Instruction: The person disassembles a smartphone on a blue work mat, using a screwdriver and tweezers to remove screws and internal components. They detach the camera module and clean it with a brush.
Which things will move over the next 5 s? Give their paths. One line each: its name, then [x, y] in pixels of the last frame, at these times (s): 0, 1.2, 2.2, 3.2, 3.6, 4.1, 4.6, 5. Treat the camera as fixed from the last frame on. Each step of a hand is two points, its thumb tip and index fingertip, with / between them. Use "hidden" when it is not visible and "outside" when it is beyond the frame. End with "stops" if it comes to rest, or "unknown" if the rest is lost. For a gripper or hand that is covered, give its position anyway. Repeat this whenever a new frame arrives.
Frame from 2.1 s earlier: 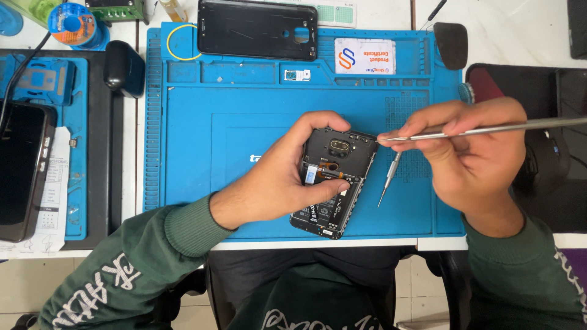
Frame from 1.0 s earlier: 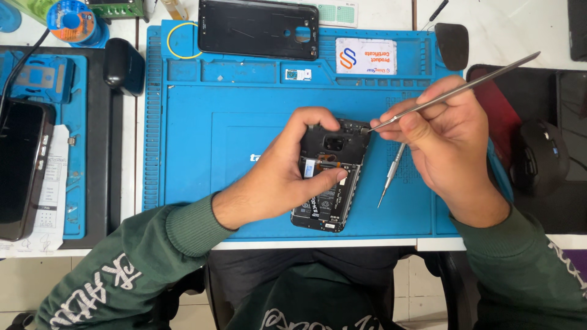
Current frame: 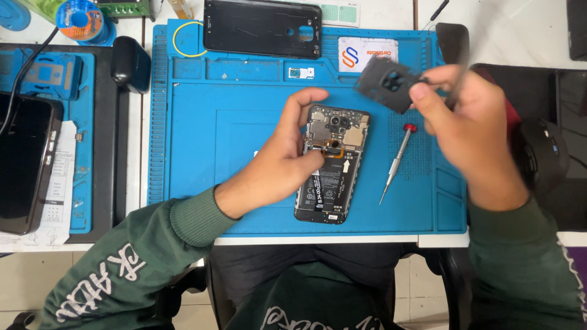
opened smartphone body: [332, 165] [328, 170] [323, 172] [321, 189] stops
metal tweezers: [458, 81] [333, 159] [395, 148] [368, 292] [447, 114] [482, 107] [487, 131] [487, 131]
black camera module cover: [389, 83] [370, 114] stops
small sensor with orange flex cable: [335, 149] hidden [368, 133] hidden hidden hidden hidden hidden
silver screwdriver with red cap: [397, 162] [397, 162] [397, 162] [397, 162] [397, 162] [397, 162] [414, 155] [431, 154]
left hand: [317, 159]/[328, 95] [318, 147]/[339, 100] [312, 140]/[324, 105] [336, 154]/[349, 115] [284, 66]/[278, 62] [232, 5]/outside [229, 3]/outside [257, 40]/[246, 7]
right hand: [419, 94]/[419, 91] [348, 161]/[351, 142] [376, 128]/[381, 117] [358, 109]/[385, 107] [410, 83]/[430, 59] [452, 99]/[471, 78] [407, 118]/[412, 92] [410, 113]/[412, 90]

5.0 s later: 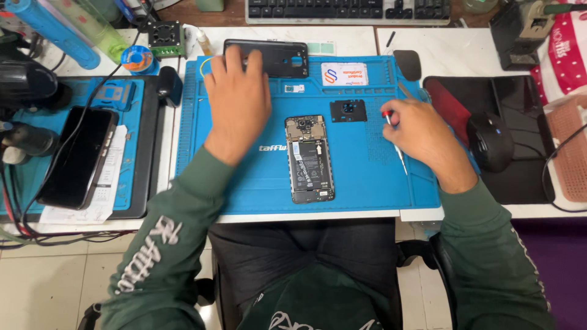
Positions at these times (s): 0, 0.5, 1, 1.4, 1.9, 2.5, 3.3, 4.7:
opened smartphone body: [309, 159] [304, 144] [264, 128] [232, 128] [237, 139] stops
black camera module cover: [348, 111] [342, 116] [337, 113] [338, 112] [330, 111] [293, 110] [277, 117] [277, 116]
silver screwdriver with red cap: [397, 147] [385, 135] stops
blue toothbrush: [449, 137] [449, 137] [449, 137] [449, 137] [449, 137] [449, 124] [427, 51] [344, 111]
left hand: [262, 78]/[255, 57] [325, 171]/[323, 130] [279, 157]/[267, 110] [288, 148]/[275, 100] [310, 91]/[344, 89] [280, 90]/[333, 83] [275, 96]/[321, 91] [283, 92]/[319, 95]
right hand: [386, 128]/[386, 111] [345, 121]/[334, 89] [344, 133]/[343, 101] [340, 130]/[343, 103] [352, 130]/[353, 87] [442, 136]/[457, 116] [443, 53]/[431, 53] [357, 114]/[352, 113]

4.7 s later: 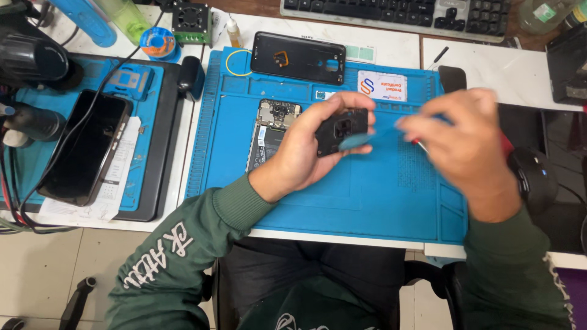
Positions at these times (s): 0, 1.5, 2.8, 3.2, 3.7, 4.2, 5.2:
black camera module cover: [341, 131] [345, 155] [345, 139] [346, 138] [328, 124] [333, 129] [339, 146]
blue toothbrush: [396, 129] [390, 143] [404, 123] [385, 145] [372, 142] [394, 135] [375, 157]
left hand: [330, 100]/[367, 108] [340, 104]/[375, 137] [324, 91]/[373, 111] [326, 88]/[376, 113] [296, 78]/[356, 87] [305, 79]/[365, 99] [330, 94]/[370, 129]
right hand: [402, 131]/[399, 131] [399, 140]/[398, 138] [412, 126]/[409, 125] [410, 132]/[408, 136] [390, 142]/[393, 136] [405, 133]/[406, 129] [397, 146]/[396, 143]

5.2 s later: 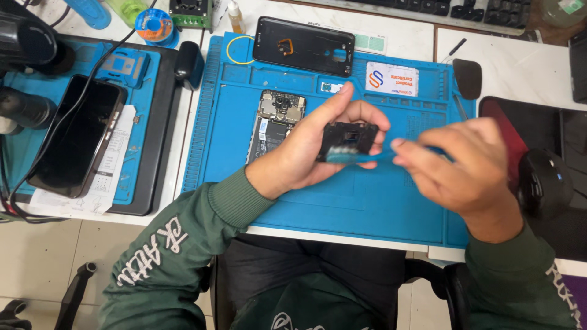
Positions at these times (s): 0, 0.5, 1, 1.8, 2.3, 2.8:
black camera module cover: [349, 141] [347, 146] [340, 168] [308, 137] stops
blue toothbrush: [387, 156] [376, 155] [383, 152] [358, 166] [374, 145] [398, 117]
left hand: [343, 85]/[383, 125] [351, 102]/[377, 129] [370, 131]/[375, 137] [313, 111]/[334, 90] [308, 120]/[367, 62] [317, 118]/[367, 65]
right hand: [410, 145]/[410, 142] [390, 147]/[393, 142] [389, 152]/[390, 143] [368, 169]/[368, 159] [371, 161]/[374, 157] [395, 137]/[402, 128]

